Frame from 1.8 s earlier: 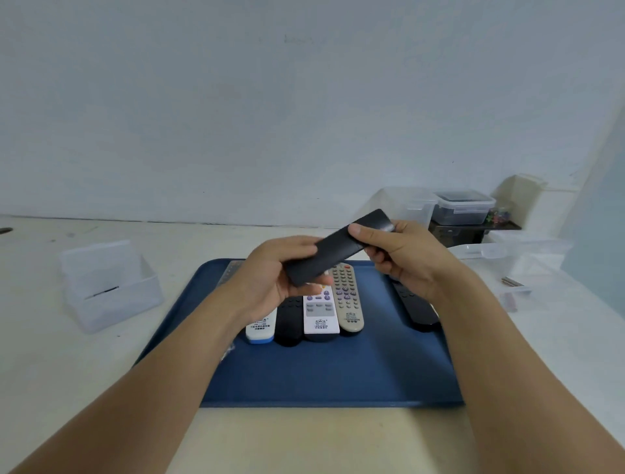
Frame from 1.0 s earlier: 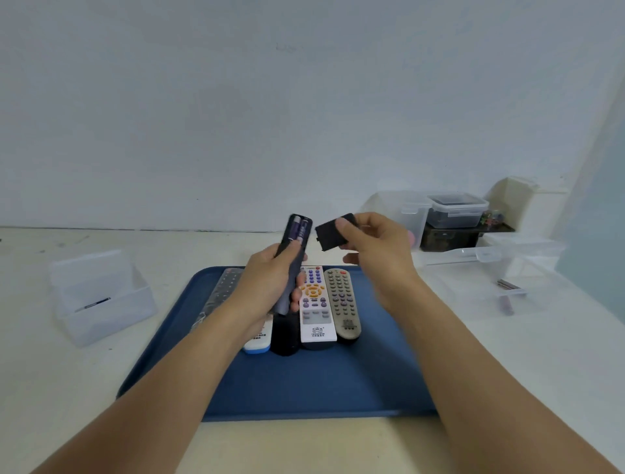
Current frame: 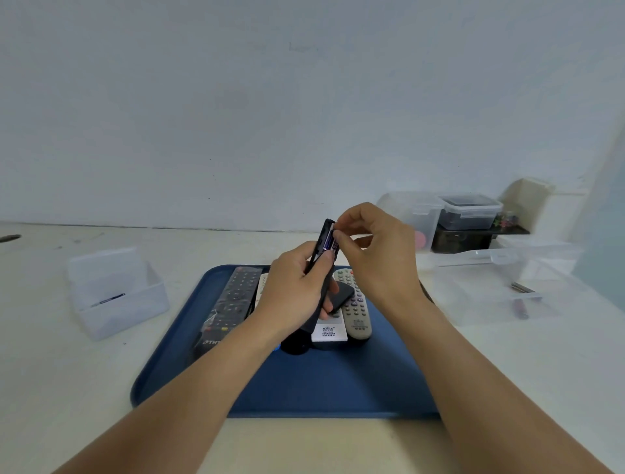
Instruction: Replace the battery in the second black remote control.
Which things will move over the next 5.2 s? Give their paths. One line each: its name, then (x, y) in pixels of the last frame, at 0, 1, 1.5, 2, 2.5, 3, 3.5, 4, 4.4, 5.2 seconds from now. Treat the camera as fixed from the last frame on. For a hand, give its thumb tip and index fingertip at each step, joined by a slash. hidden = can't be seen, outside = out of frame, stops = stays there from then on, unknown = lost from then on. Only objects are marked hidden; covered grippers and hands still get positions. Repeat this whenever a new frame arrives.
slim black remote control: (316, 274) (324, 287) (316, 277) (309, 244) (295, 235) (305, 237) (302, 242) (341, 253) (377, 259) (363, 257)
dark purple battery: (325, 236) (332, 246) (356, 221) (350, 232) (343, 244) (336, 256) (331, 256) hidden hidden hidden
dark purple battery: (331, 239) (338, 251) (333, 240) (344, 241) (295, 265) (304, 272) (307, 273) (430, 247) (457, 252) (497, 259)
left hand: (329, 251)/(340, 262) (331, 257)/(333, 274) (323, 244)/(332, 261) (276, 210)/(311, 231) (285, 223)/(321, 226) (294, 232)/(328, 239) (293, 236)/(326, 248) (333, 243)/(359, 251) (371, 249)/(399, 257) (358, 245)/(383, 253)
right hand: (341, 231)/(339, 227) (339, 229)/(334, 222) (364, 212)/(361, 207) (344, 227)/(360, 248) (310, 247)/(320, 249) (306, 255)/(308, 260) (306, 249)/(318, 258) (429, 235)/(426, 249) (579, 260)/(573, 263) (504, 258)/(497, 262)

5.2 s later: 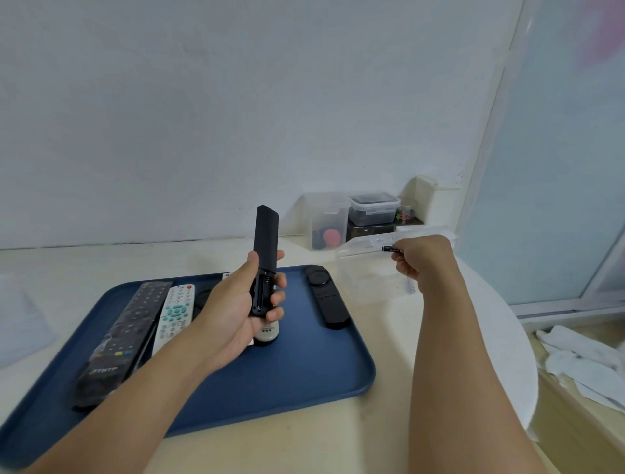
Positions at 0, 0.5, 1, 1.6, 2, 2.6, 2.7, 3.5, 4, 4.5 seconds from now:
slim black remote control: (265, 261) (261, 262) (179, 245) (192, 254) (12, 237) outside outside outside stops
large clear plastic box: (386, 267) (386, 267) (381, 241) (387, 270) (354, 280) stops
small translucent battery box: (19, 323) (19, 323) (19, 323) (19, 323) (19, 323) (47, 323) (46, 310) (48, 308) (43, 308) (34, 309)
left hand: (257, 250)/(286, 255) (253, 251)/(281, 258) (199, 246)/(209, 245) (210, 255)/(217, 257) (57, 237)/(41, 249) outside outside outside outside outside
right hand: (396, 249)/(392, 252) (389, 242)/(397, 234) (336, 230)/(346, 246) (348, 231)/(350, 247) (86, 293)/(70, 299) (8, 318)/outside (37, 308)/(15, 303) (51, 326)/(25, 335) (53, 329)/(32, 327) (47, 327)/(27, 335)

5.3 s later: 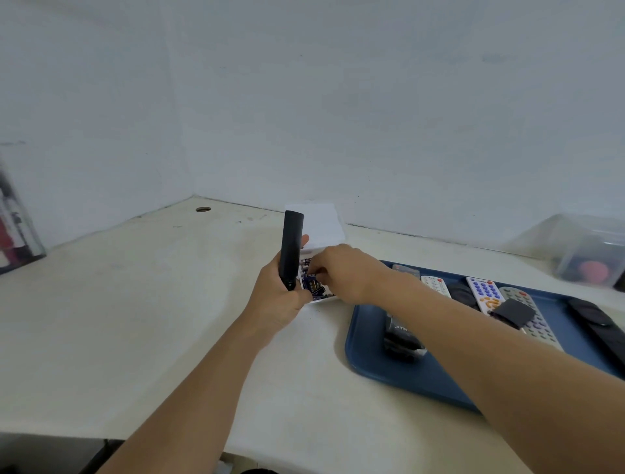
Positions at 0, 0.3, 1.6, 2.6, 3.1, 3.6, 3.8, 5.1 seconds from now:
slim black remote control: (290, 253) (291, 253) (289, 253) (419, 245) (485, 269) (472, 267) (477, 269) (467, 262)
small translucent battery box: (317, 260) (319, 260) (317, 258) (303, 271) stops
blue and yellow battery: hidden hidden hidden (453, 259) (499, 276) (491, 282) (488, 285) (459, 287)
blue and yellow battery: hidden hidden hidden (480, 244) (518, 262) (515, 273) hidden hidden
left hand: (304, 297)/(308, 241) (307, 296)/(310, 239) (302, 295)/(306, 240) (427, 228)/(449, 244) (500, 256)/(529, 274) (466, 237)/(501, 266) (467, 241)/(515, 264) (460, 236)/(506, 246)
right hand: (327, 274)/(319, 284) (324, 280)/(317, 286) (313, 284)/(310, 288) (464, 253)/(460, 249) (512, 270)/(506, 277) (495, 277)/(504, 271) (491, 276)/(488, 270) (505, 259)/(496, 256)

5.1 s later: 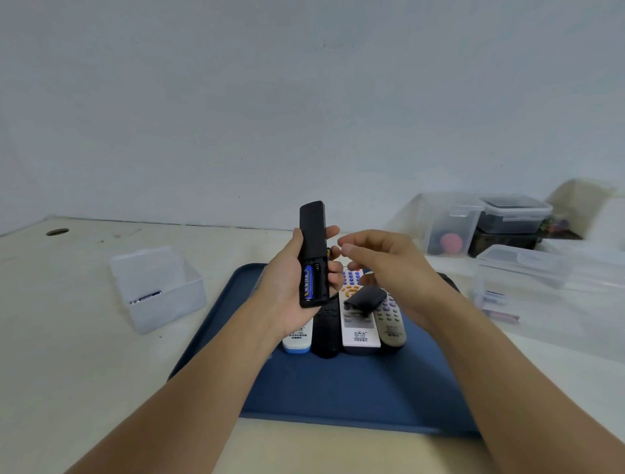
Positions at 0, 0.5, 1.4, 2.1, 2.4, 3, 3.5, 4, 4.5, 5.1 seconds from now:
slim black remote control: (313, 254) (326, 260) (304, 240) (316, 245) (311, 246) (303, 241) (308, 243) stops
black battery cover: (366, 299) (366, 299) (366, 299) (366, 299) (366, 299) (366, 299) (373, 271) (352, 262) (350, 269) (346, 264)
blue and yellow battery: (309, 282) (316, 290) (325, 268) (335, 278) (331, 277) (322, 273) (324, 273) hidden hidden hidden
blue and yellow battery: hidden (347, 259) (341, 256) (340, 272) (335, 268) (329, 269) (332, 270) hidden hidden hidden
left hand: (306, 228)/(346, 232) (321, 231)/(360, 243) (319, 241)/(313, 211) (343, 269)/(337, 228) (337, 256)/(338, 235) (323, 251)/(323, 238) (328, 251)/(329, 237) (313, 239)/(332, 227) (322, 240)/(331, 226) (322, 235)/(332, 228)
right hand: (345, 247)/(338, 244) (351, 252)/(352, 260) (341, 264)/(337, 241) (346, 279)/(343, 271) (337, 273)/(334, 263) (359, 268)/(368, 268) (357, 276)/(372, 257) (334, 254)/(332, 250) (345, 251)/(343, 265) (343, 248)/(338, 250)

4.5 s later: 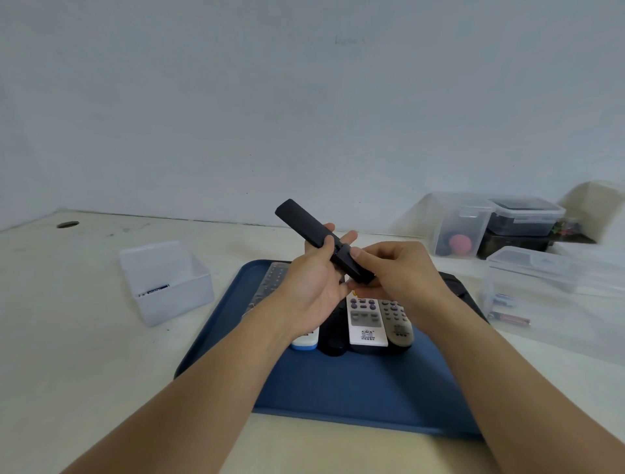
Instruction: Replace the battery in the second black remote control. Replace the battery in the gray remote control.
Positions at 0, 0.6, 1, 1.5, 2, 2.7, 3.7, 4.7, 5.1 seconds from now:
slim black remote control: (323, 240) (320, 237) (332, 233) (331, 233) (330, 233) (382, 246) (435, 322) stops
black battery cover: (357, 267) (354, 262) (357, 265) (345, 271) (347, 270) (404, 277) hidden hidden hidden
gray remote control with black back: (396, 321) (396, 321) (396, 321) (396, 321) (396, 321) (396, 321) (396, 321) (359, 263) (355, 271)
left hand: (331, 238)/(339, 224) (331, 232)/(340, 226) (357, 251)/(354, 223) (334, 229)/(352, 225) (304, 214)/(341, 219) (355, 235)/(377, 235) (368, 304)/(372, 280) (360, 240)/(376, 231) (349, 255)/(376, 245)
right hand: (353, 249)/(350, 263) (352, 246)/(346, 248) (352, 244)/(357, 268) (342, 266)/(342, 279) (343, 263)/(345, 276) (373, 234)/(357, 254) (374, 306)/(404, 309) (361, 253)/(373, 203) (356, 262)/(368, 217)

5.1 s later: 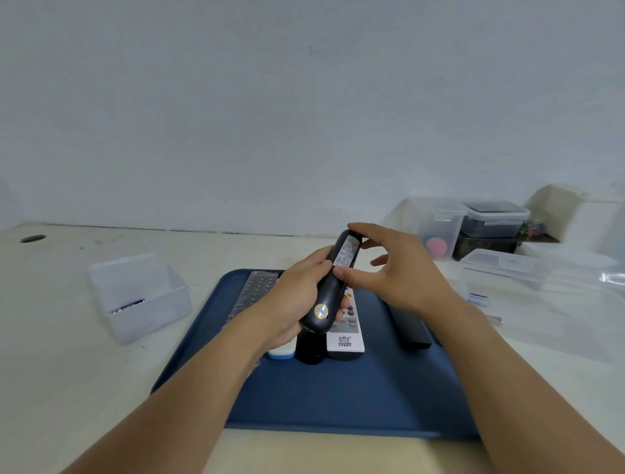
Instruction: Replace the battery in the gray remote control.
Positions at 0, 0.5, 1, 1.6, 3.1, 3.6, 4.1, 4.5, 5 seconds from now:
gray remote control with black back: (333, 281) (317, 273) (279, 246) (324, 269) (336, 269) (333, 269) (333, 257) (296, 248) (309, 251)
black battery cover with white label: (347, 252) (329, 246) (316, 281) (339, 314) stops
purple and white battery: hidden hidden (281, 226) (326, 241) hidden (359, 234) hidden hidden hidden
left hand: (329, 263)/(355, 252) (320, 251)/(332, 242) (279, 239)/(280, 218) (324, 249)/(337, 240) (336, 256)/(350, 239) (333, 249)/(339, 237) (293, 210)/(335, 238) (289, 222)/(317, 230) (303, 238)/(327, 249)
right hand: (336, 269)/(347, 224) (342, 262)/(324, 245) (340, 295)/(332, 287) (341, 246)/(350, 229) (353, 237)/(347, 230) (369, 226)/(381, 218) (360, 224)/(368, 247) (323, 246)/(336, 272) (323, 257)/(323, 253)

